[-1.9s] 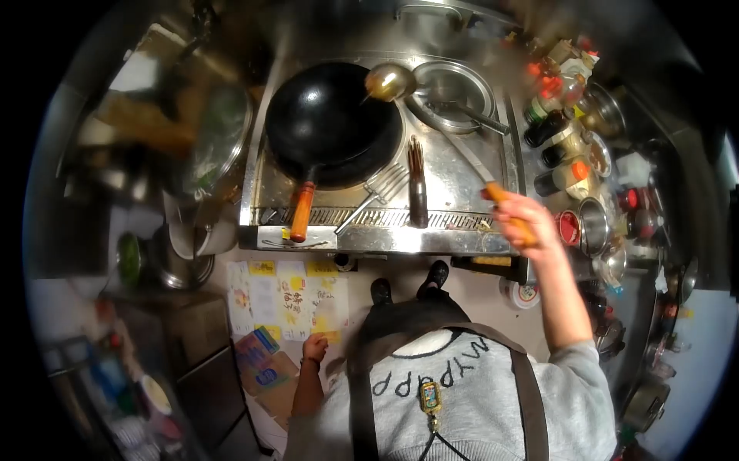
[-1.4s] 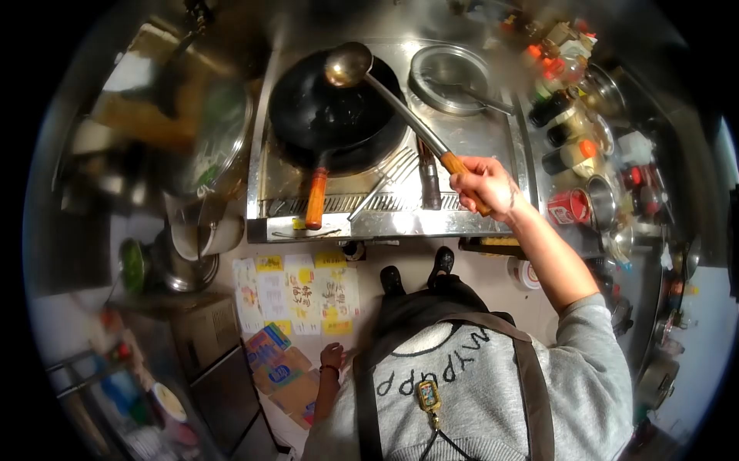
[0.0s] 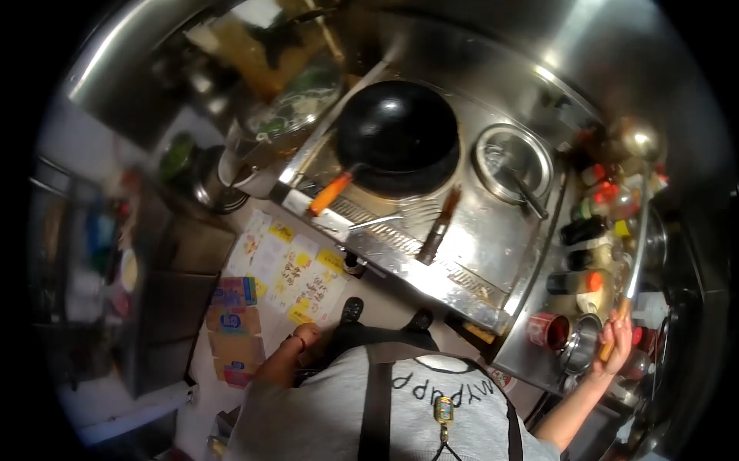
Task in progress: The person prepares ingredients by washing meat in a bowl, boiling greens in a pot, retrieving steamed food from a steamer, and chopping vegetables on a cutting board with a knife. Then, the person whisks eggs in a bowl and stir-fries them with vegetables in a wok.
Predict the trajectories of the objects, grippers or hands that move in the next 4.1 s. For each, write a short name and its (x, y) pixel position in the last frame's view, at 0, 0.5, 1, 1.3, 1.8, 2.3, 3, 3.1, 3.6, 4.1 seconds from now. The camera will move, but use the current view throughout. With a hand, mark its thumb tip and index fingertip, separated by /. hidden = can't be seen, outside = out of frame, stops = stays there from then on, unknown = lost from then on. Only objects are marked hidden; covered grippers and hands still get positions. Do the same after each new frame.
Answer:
long steel ladle with wooden handle: (641, 230) (432, 176) (406, 188) stops
egg: hidden hidden hidden hidden hidden (493, 328) (477, 416) (495, 417) (593, 375) (604, 374)
steel mixing bowl: (581, 343) (581, 343) (581, 343) (581, 343) (581, 343) (581, 343) (581, 343) (581, 343) (581, 343) (562, 364)
left hand: (321, 337)/(319, 331) (250, 323)/(249, 320) (295, 314)/(299, 309) (381, 343)/(390, 335) (449, 389)/(457, 382) (489, 332)/(494, 328) (471, 423)/(473, 419) (493, 415)/(493, 412) (547, 349)/(547, 342) (555, 364)/(555, 360)
right hand: (618, 320)/(622, 299) (424, 260)/(417, 238) (396, 312)/(401, 282) (441, 408)/(461, 396) (444, 417)/(456, 420) (423, 395)/(427, 395) (474, 422)/(486, 420) (496, 416)/(503, 413) (589, 372)/(597, 373) (604, 371)/(604, 376)

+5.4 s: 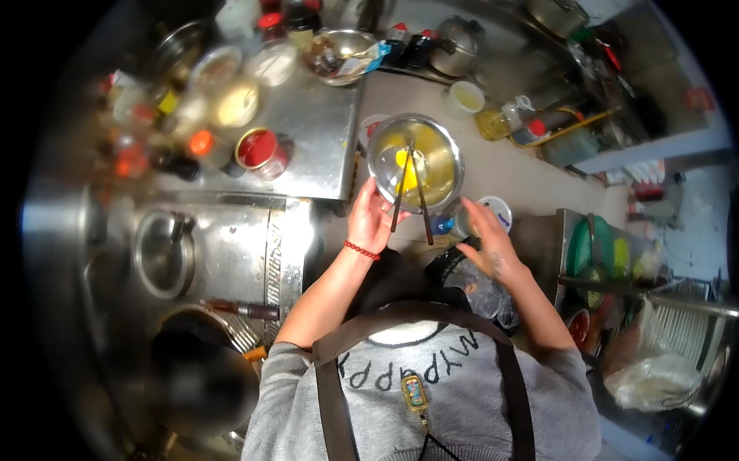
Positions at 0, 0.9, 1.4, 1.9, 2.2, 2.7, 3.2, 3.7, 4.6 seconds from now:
long steel ladle with wooden handle: hidden hidden outside outside (218, 392) (229, 392) (226, 383) (220, 367) (220, 367)
egg: (405, 173) (273, 330) (295, 433) (258, 433) (225, 416) (194, 376) (198, 362) stops
steel mixing bowl: (415, 163) (245, 394) outside outside (221, 455) (182, 423) (186, 418) (334, 166) (296, 126)
pair of dark chopsticks: (411, 198) (282, 383) outside outside outside (232, 460) (233, 440) (329, 198) (329, 136)
left hand: (372, 180)/(385, 179) (277, 431)/(272, 426) outside outside (237, 460)/outside (195, 436)/(187, 437) (212, 433)/(211, 432) (334, 200)/(319, 195) (290, 144)/(292, 149)
right hand: (464, 246)/(464, 206) (269, 370)/(280, 368) outside outside (257, 362)/(248, 352) (291, 389)/(284, 375) (265, 386)/(237, 387) (360, 244)/(342, 245) (334, 135)/(331, 129)

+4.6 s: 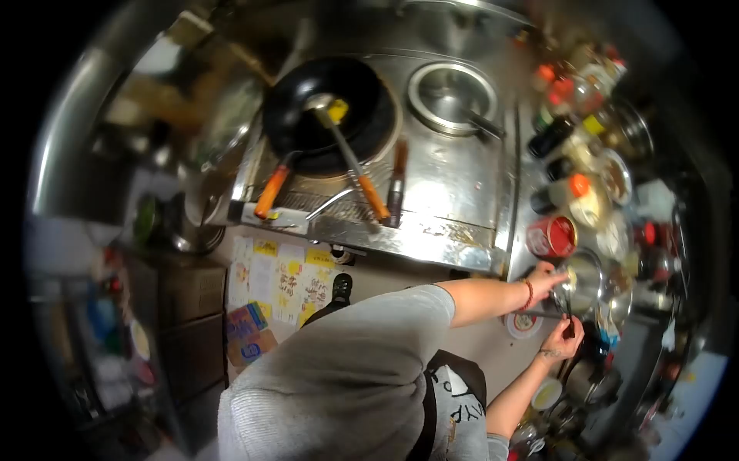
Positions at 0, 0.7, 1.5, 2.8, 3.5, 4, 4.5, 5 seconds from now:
long steel ladle with wooden handle: (344, 152) (336, 150) (326, 158) (328, 145) (272, 145) (260, 153) (284, 157) (274, 157)
egg: (336, 111) (336, 111) (336, 111) (309, 114) (271, 125) (250, 124) (232, 150) (232, 142)
steel mixing bowl: (580, 284) (561, 291) stops
left hand: (565, 276)/(555, 271) (249, 266)/(253, 263) (250, 343)/(251, 345) (258, 355)/(257, 352) (213, 316)/(214, 314) (202, 295)/(203, 293) (194, 318)/(209, 324) (231, 345)/(237, 343)
right hand: (569, 320)/(574, 317) (361, 220)/(375, 192) (342, 217)/(328, 185) (309, 178)/(315, 165) (243, 195)/(252, 184) (225, 197)/(232, 188) (262, 193)/(263, 188) (247, 188)/(247, 187)

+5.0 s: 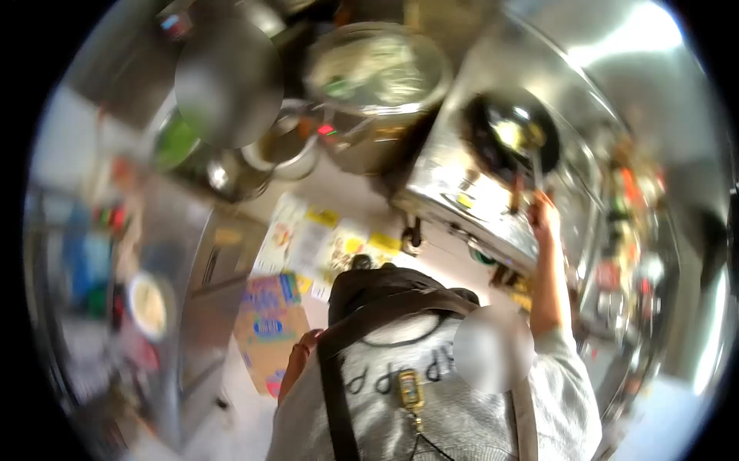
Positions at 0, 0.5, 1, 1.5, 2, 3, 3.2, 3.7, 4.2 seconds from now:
long steel ladle with wooden handle: (537, 173) (542, 167) (553, 158) (562, 179) (566, 188) outside outside outside outside
egg: (509, 134) (522, 132) (529, 134) (524, 139) stops
left hand: (323, 328)/(323, 326) (308, 298)/(307, 292) (315, 287)/(313, 281) (311, 286)/(309, 279) (335, 221)/(341, 211) outside/(315, 460) outside outside outside
right hand: (540, 193)/(536, 192) (547, 197)/(546, 194) (550, 190)/(550, 184) (557, 223)/(560, 212) (543, 227)/(537, 227) (256, 460)/outside (263, 458)/(269, 460) outside outside

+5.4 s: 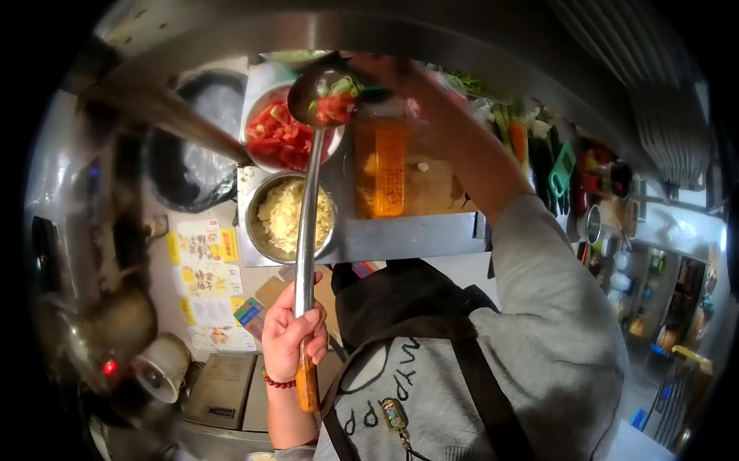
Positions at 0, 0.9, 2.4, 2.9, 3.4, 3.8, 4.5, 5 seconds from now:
long steel ladle with wooden handle: (308, 213) (385, 243) hidden hidden (39, 270) hidden hidden hidden
handful of chopped tomato: (334, 109) (410, 131) hidden hidden hidden hidden hidden hidden
handful of sliced green vegetables: (342, 88) (407, 109) hidden hidden hidden hidden hidden hidden
left hand: (317, 315)/(319, 277) (404, 333)/(401, 298) (132, 352)/(130, 346) (142, 371)/(144, 365) (179, 401)/(188, 398) (237, 444)/(243, 444) (251, 455)/(254, 451) outside
right hand: (356, 64)/(352, 56) (434, 103)/(422, 93) unknown

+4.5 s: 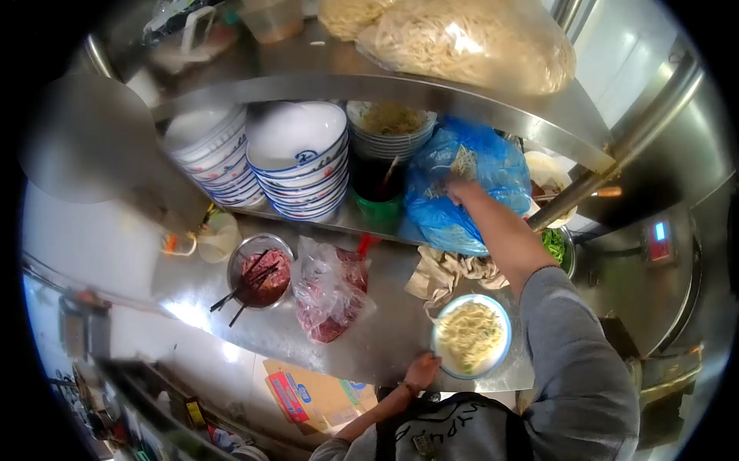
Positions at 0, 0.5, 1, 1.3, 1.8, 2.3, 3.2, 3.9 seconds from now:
handful of bean sprouts: (461, 165) (471, 154) (487, 160) (572, 384) outside outside outside outside
left hand: (437, 363)/(433, 358) (377, 351)/(376, 343) (472, 283)/(497, 276) (518, 375)/(531, 377) outside outside outside unknown
right hand: (450, 194)/(453, 188) (461, 151)/(475, 129) (519, 178)/(507, 158) (599, 395)/(588, 382) unknown

